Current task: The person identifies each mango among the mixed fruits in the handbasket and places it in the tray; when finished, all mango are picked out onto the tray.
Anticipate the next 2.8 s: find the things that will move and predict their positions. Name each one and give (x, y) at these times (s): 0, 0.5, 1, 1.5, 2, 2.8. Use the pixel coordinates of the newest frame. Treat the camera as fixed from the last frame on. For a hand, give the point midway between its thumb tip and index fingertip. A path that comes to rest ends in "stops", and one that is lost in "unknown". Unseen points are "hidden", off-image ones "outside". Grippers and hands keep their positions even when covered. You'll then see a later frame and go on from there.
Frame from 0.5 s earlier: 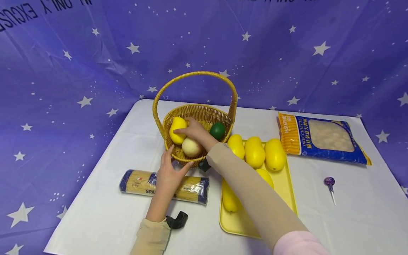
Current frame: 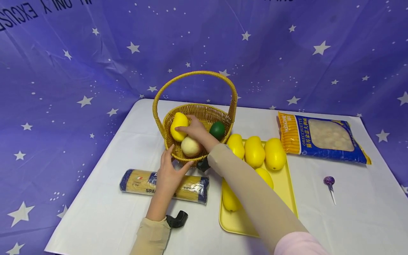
yellow mango: (179, 127) (187, 118) (208, 121) (254, 142) (290, 178) (279, 192)
right hand: (180, 121) (189, 113) (211, 115) (259, 138) (296, 174) (282, 187)

